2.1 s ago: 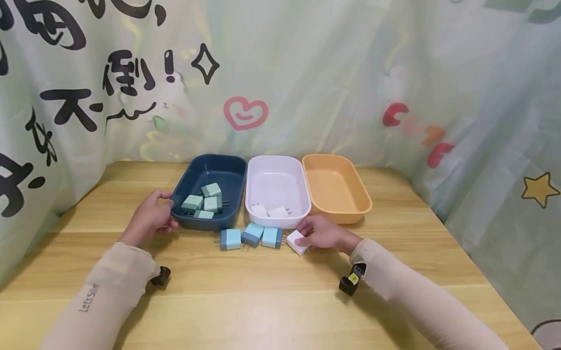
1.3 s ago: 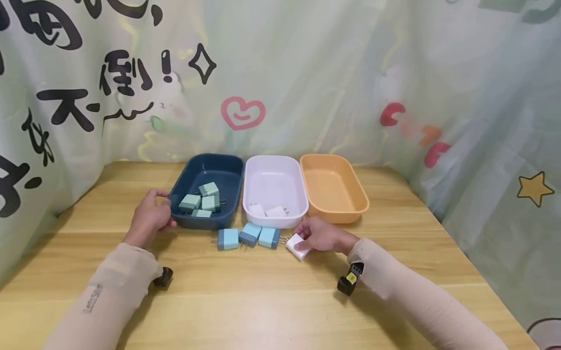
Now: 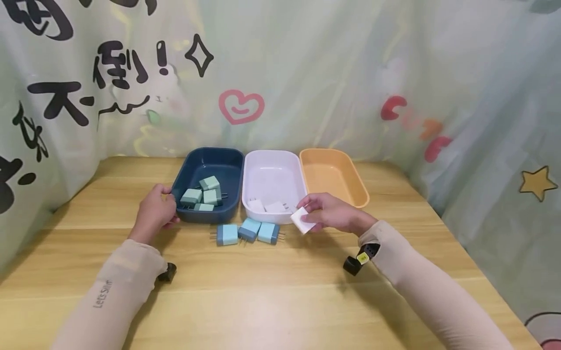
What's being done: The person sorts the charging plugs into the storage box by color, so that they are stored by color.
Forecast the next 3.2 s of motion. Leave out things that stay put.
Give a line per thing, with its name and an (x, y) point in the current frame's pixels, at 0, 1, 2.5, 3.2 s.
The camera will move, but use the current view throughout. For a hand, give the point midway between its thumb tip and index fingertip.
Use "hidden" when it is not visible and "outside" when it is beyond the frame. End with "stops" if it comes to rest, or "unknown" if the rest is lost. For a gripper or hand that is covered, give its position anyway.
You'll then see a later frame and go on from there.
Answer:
white charging plug: (302, 221) (297, 202) (286, 186) (267, 194)
right hand: (303, 217) (298, 198) (290, 179) (290, 177)

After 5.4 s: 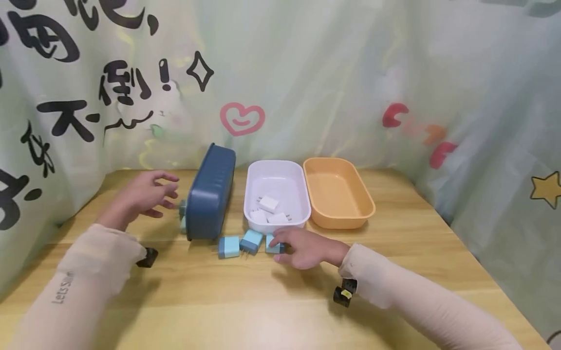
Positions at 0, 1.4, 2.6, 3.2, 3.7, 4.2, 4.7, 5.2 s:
pair of green charging plugs: hidden (171, 206) (167, 208) (163, 212) (160, 186) (206, 196) (219, 210) (219, 210)
blue charging plug: (275, 244) (278, 244) (288, 244) stops
left hand: (184, 186) (190, 223) (171, 199) (174, 218) (172, 196) (213, 206) (194, 186) (184, 198)
right hand: (278, 254) (280, 253) (290, 251) (290, 252) (290, 251) (291, 251) (295, 249) (297, 247)

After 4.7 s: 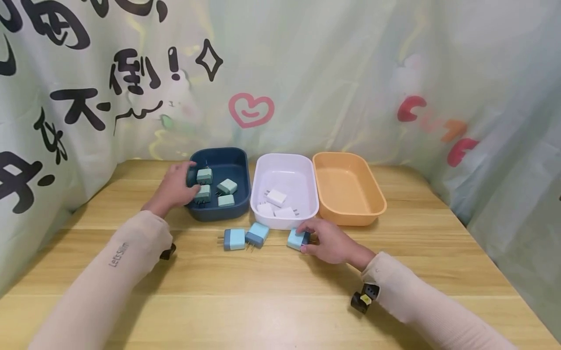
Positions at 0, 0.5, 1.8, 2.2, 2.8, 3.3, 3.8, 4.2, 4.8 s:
blue charging plug: (298, 239) (299, 239) (302, 240) (305, 228) (324, 201) (331, 193) (338, 185) (340, 184) (327, 186)
left hand: (203, 177) (192, 190) (192, 196) stops
right hand: (303, 243) (305, 241) (308, 240) (312, 226) (330, 199) (338, 188) (344, 181) (346, 180) (347, 176)

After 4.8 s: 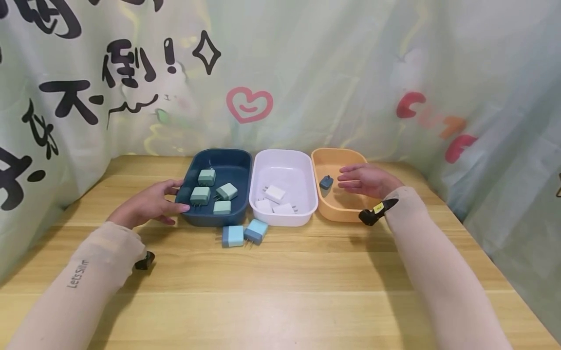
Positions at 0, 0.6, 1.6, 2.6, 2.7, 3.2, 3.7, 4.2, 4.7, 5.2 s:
blue charging plug: (256, 230) (256, 230) (254, 232) (275, 244) (276, 244) (280, 249) (284, 245) (298, 222) (328, 190) (347, 186)
right hand: (347, 173) (329, 166) (262, 226) (288, 240) (285, 243) (284, 252) (289, 243) (299, 216) (331, 184) (351, 179)

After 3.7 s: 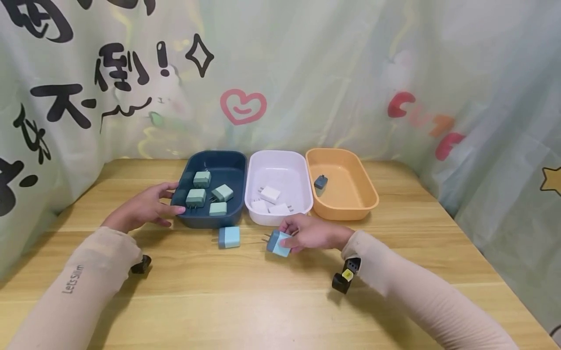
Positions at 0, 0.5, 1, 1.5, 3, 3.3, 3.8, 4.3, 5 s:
blue charging plug: (280, 244) (293, 221) (323, 189) (341, 185) (327, 200) stops
right hand: (284, 242) (294, 215) (325, 184) (345, 178) (278, 219) (256, 230) (238, 232) (238, 240) (237, 240)

